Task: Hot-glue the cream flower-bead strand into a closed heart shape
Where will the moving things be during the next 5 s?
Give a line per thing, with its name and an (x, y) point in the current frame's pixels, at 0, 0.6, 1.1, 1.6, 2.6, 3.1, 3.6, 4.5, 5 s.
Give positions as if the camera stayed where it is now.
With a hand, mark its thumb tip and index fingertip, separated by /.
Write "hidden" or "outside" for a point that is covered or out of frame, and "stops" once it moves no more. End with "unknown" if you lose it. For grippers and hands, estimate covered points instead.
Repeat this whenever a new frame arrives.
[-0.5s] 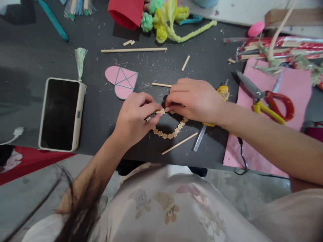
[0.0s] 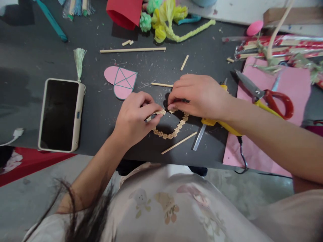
left hand: (159, 112)/(160, 110) (159, 112)/(161, 110) (160, 112)/(161, 109) (160, 112)/(161, 110) (160, 113)/(162, 108) (141, 107)/(147, 102) (149, 117)/(149, 110) (137, 109)/(148, 103) (134, 104)/(141, 99)
right hand: (168, 105)/(169, 107) (177, 110)/(175, 107) (174, 110)/(171, 110) (173, 110)/(171, 111) (176, 110)/(170, 105) (196, 113)/(192, 113) (189, 118)/(185, 118) (190, 121)/(185, 121) (191, 121)/(187, 120)

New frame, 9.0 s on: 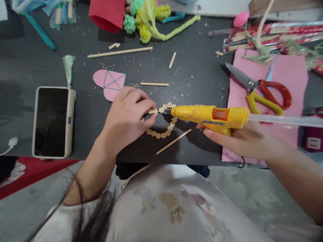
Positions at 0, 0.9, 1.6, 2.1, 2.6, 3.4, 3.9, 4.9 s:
yellow hot glue gun: (215, 118) (200, 108) (200, 108) (200, 107) (238, 111) (215, 89) stops
right hand: (203, 133)/(199, 128) (195, 121)/(208, 129) (195, 121)/(212, 128) (194, 121)/(211, 129) (220, 123)/(224, 114) (206, 121)/(201, 102) (169, 110)/(167, 105) (164, 105)/(165, 108)

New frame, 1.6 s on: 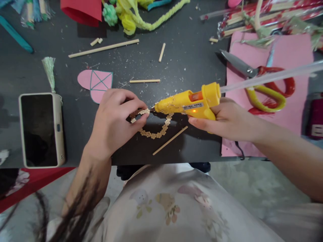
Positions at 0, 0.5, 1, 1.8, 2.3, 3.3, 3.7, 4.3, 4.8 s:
yellow hot glue gun: (193, 104) (193, 104) (236, 104) (208, 82) stops
right hand: (189, 118)/(208, 125) (188, 118)/(208, 125) (217, 118)/(221, 108) (201, 118)/(195, 97) (162, 109)/(160, 103) (156, 104)/(158, 106) (156, 104)/(158, 105) (158, 108)/(156, 106) (155, 107)/(156, 109)

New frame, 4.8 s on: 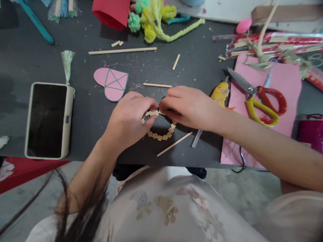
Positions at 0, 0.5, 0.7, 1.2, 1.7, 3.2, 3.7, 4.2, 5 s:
left hand: (155, 112)/(156, 109) (153, 112)/(156, 110) (153, 113)/(157, 108) (144, 95)/(139, 93) (102, 88)/(99, 90) (131, 157)/(145, 142) (139, 169)/(145, 174) (126, 169)/(126, 182) (164, 181)/(166, 187)
right hand: (165, 110)/(164, 112) (164, 110)/(163, 112) (169, 108)/(165, 106) (214, 105)/(207, 103) (207, 166)/(200, 162) (138, 193)/(132, 195) (154, 181)/(130, 173) (143, 190)/(143, 194) (169, 187)/(157, 182)

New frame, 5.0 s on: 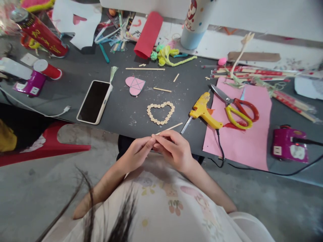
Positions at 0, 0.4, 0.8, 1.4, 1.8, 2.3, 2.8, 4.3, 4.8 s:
left hand: (155, 139)/(157, 151) (159, 142)/(166, 153) (153, 134)/(157, 132) (159, 125)/(159, 123) (156, 116)/(157, 114) (157, 107)/(157, 105) (157, 107)/(158, 107) (151, 106)/(154, 103) (151, 107)/(154, 105)
right hand: (158, 145)/(151, 137) (162, 146)/(155, 147) (192, 119)/(189, 124) (179, 107)/(169, 102) (170, 106)/(166, 101) (168, 104)/(164, 105) (167, 104)/(164, 106) (174, 101)/(170, 101) (173, 106)/(169, 105)

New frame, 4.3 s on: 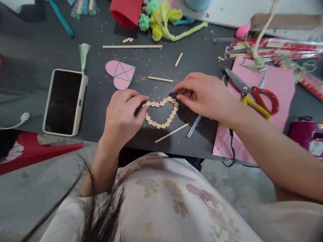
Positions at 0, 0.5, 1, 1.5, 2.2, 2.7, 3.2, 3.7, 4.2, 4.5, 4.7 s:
left hand: (146, 105)/(150, 100) (147, 106)/(151, 102) (140, 112)/(153, 103) (143, 115)/(153, 103) (143, 114)/(153, 103) (144, 110)/(151, 102) (150, 108)/(152, 103) (151, 106)/(152, 103) (154, 108)/(155, 104) (156, 107)/(156, 105) (156, 106)/(156, 105)
right hand: (178, 96)/(171, 96) (175, 102)/(170, 100) (179, 106)/(169, 101) (178, 111)/(167, 100) (177, 111)/(167, 100) (178, 110)/(167, 99) (179, 109)/(168, 102) (175, 107)/(167, 99) (167, 106)/(162, 106) stops

